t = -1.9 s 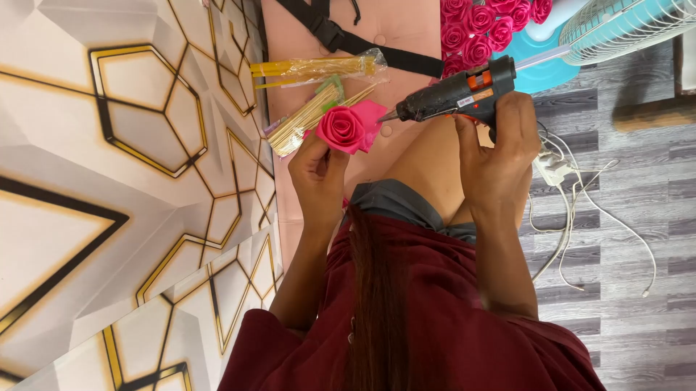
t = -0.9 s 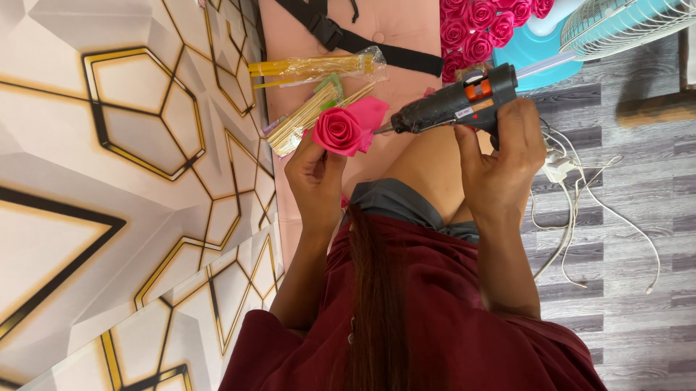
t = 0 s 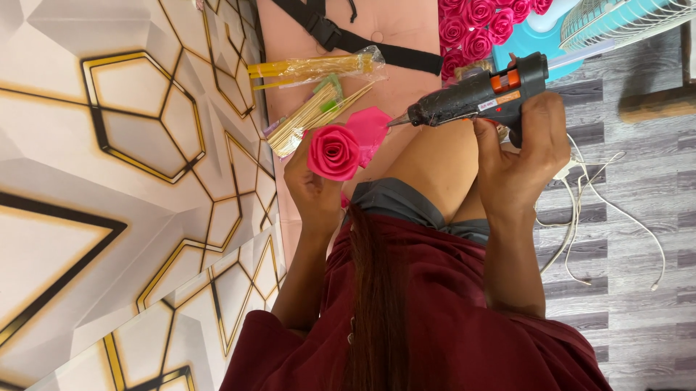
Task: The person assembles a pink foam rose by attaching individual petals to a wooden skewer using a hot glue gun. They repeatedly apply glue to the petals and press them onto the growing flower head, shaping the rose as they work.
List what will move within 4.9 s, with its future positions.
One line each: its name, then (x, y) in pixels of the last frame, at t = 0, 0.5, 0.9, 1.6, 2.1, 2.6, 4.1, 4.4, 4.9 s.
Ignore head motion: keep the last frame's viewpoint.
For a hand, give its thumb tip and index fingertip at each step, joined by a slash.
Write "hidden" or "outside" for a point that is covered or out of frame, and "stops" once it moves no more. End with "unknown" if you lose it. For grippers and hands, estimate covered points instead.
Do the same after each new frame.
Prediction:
black and orange hot glue gun: (489, 92) (488, 93) (492, 91) (481, 84) (381, 107) (399, 119) stops
pink rose on a wooden skewer: (334, 153) (338, 163) (339, 175) (336, 185) (338, 183) (376, 174) (366, 124) (375, 128) (377, 128)
pink petal: (369, 129) (368, 132) (368, 141) (368, 146) (373, 146) (394, 161) (469, 138) (484, 161) (495, 174)
left hand: (352, 153)/(348, 137) (353, 157)/(346, 136) (366, 162)/(350, 144) (363, 168)/(349, 157) (359, 173)/(355, 170) (370, 170)/(374, 172) (381, 151)/(410, 162) (392, 158)/(421, 170) (394, 157)/(423, 170)
right hand: (480, 107)/(509, 117) (480, 108)/(510, 120) (481, 109)/(510, 116) (472, 96)/(499, 110) (391, 123)/(393, 100) (391, 154)/(369, 149) (495, 160)/(489, 144) (491, 184)/(493, 176) (502, 202)/(502, 194)

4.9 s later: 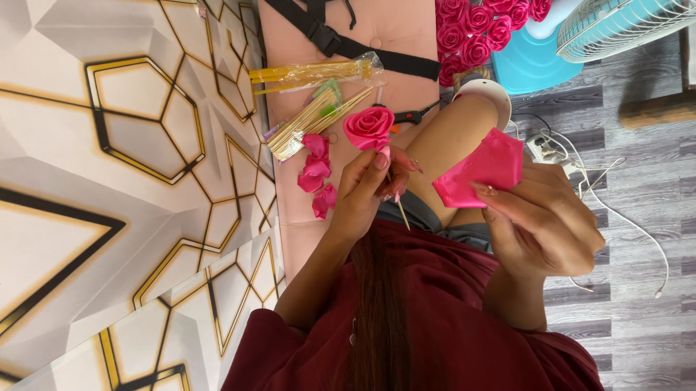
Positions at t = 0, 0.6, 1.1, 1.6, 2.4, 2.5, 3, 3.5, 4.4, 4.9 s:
pink rose on a wooden skewer: (369, 127) (359, 127) (352, 125) (344, 124) (349, 124) (349, 125) (367, 125) (384, 153) (363, 154) (365, 143)
pink petal: (482, 171) (481, 173) (477, 166) (477, 158) (460, 143) (453, 146) (443, 158) (453, 160) (443, 155) (445, 153)
left hand: (386, 156)/(415, 169) (378, 154)/(407, 165) (370, 151)/(400, 163) (362, 149)/(394, 159) (365, 151)/(395, 161) (367, 152)/(397, 162) (382, 153)/(409, 163) (430, 204)/(428, 196) (431, 184)/(424, 176) (427, 177)/(424, 171)
right hand: (488, 198)/(489, 190) (480, 182)/(489, 191) (486, 170)/(482, 184) (489, 160)/(491, 176) (474, 147)/(470, 154) (473, 151)/(463, 153) (459, 163)/(452, 162) (467, 162)/(459, 173) (438, 159)/(432, 176) (448, 157)/(442, 174)

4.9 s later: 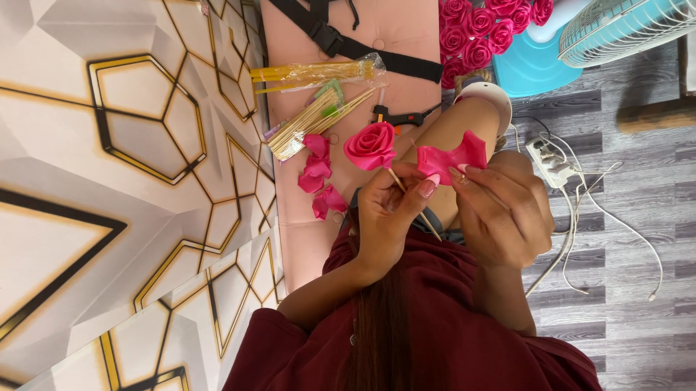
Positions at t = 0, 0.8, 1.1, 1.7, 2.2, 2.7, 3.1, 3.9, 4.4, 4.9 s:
pink rose on a wooden skewer: (370, 147) (392, 166) (399, 177) (408, 196) (408, 199) (404, 204) (405, 202) (404, 217) (420, 230) (425, 230)
pink petal: (451, 159) (442, 193) (444, 204) (452, 207) (452, 209) (451, 210) (451, 211) (445, 208) (448, 202) (448, 198)
left hand: (433, 183)/(429, 176) (396, 196)/(410, 155) (388, 230)/(423, 191) (404, 227)/(420, 178) (413, 211)/(419, 184) (419, 199)/(420, 191) (424, 202)/(419, 189) (421, 218)/(416, 201) (400, 234)/(408, 197) (406, 238)/(406, 194)
right hand: (456, 163)/(449, 180) (452, 207)/(456, 210) (455, 217)/(461, 219) (453, 223)/(464, 226) (449, 222)/(461, 228) (447, 231)/(458, 235) (444, 228)/(460, 235) (469, 235)/(482, 222) (492, 215)/(485, 173) (479, 210)/(460, 171)

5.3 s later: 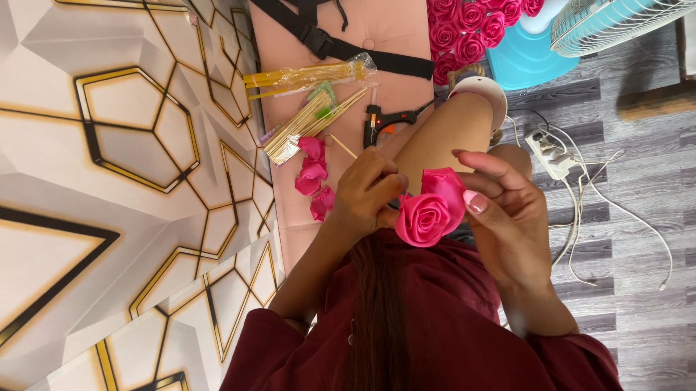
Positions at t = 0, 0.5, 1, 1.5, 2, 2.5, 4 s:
left hand: (403, 233)/(401, 191) (401, 234)/(404, 191) (398, 225)/(409, 189) (401, 229)/(412, 189) (403, 232)/(414, 195) (406, 235)/(413, 197) (393, 213)/(422, 225)
right hand: (471, 199)/(466, 158) (453, 205)/(471, 162) (462, 206)/(471, 174) (461, 205)/(460, 187) (463, 215)/(459, 196) (463, 217)/(455, 193) (463, 222)/(468, 223)

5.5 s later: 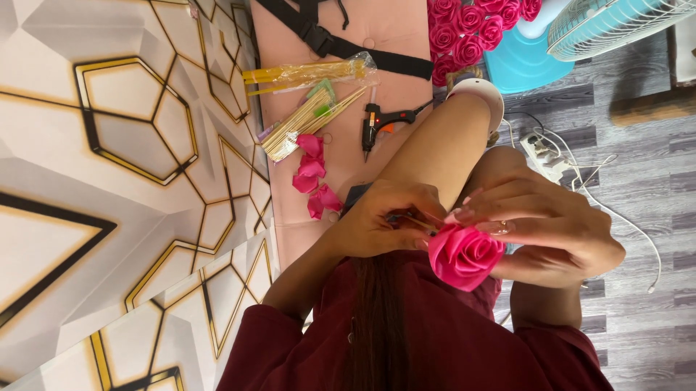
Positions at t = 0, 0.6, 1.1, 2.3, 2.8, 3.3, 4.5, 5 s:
pink rose on a wooden skewer: (465, 255) (464, 262) (473, 262) (433, 230) (432, 222) (422, 213) (435, 240) (436, 232)
left hand: (428, 244)/(444, 227) (436, 247)/(427, 235) (440, 244)/(442, 216) (406, 221)/(399, 207) (396, 224)/(396, 208) (391, 206)/(388, 201) (400, 224)/(399, 224) (405, 207)/(403, 214)
right hand: (478, 266)/(505, 236) (469, 281)/(474, 240) (475, 284)/(515, 234) (435, 244)/(462, 200) (433, 236)/(457, 186) (419, 219)/(440, 175) (444, 243)/(476, 210) (427, 235)/(476, 202)

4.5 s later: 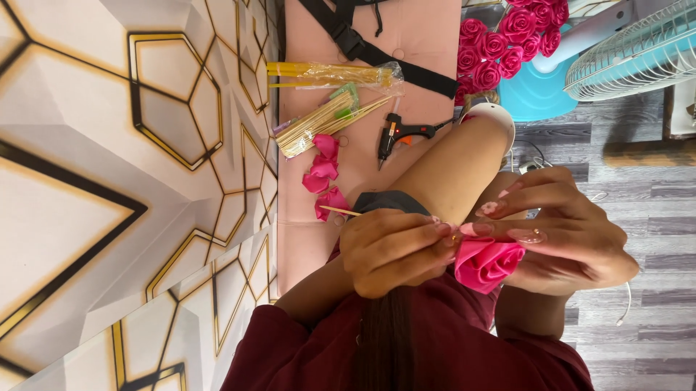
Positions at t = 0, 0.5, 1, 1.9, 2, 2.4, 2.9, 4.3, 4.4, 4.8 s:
pink rose on a wooden skewer: (487, 262) (491, 254) (493, 253) (489, 267) (478, 246) (463, 221) (459, 212) (487, 255) (489, 256) (491, 266)
left hand: (453, 242)/(455, 242) (461, 226)/(458, 232) (459, 229)/(459, 231) (465, 235)/(462, 238) (455, 227)/(451, 223) (442, 209)/(437, 211) (447, 208)/(434, 205) (460, 241)/(450, 237) (459, 244)/(448, 243) (455, 254)/(455, 251)
right hand: (485, 264)/(538, 238) (474, 255)/(543, 231) (467, 272)/(539, 223) (483, 277)/(518, 243) (451, 260)/(527, 230) (454, 249)/(516, 187) (446, 226)/(514, 182) (474, 262)/(548, 221) (476, 266)/(549, 223) (473, 272)/(555, 235)

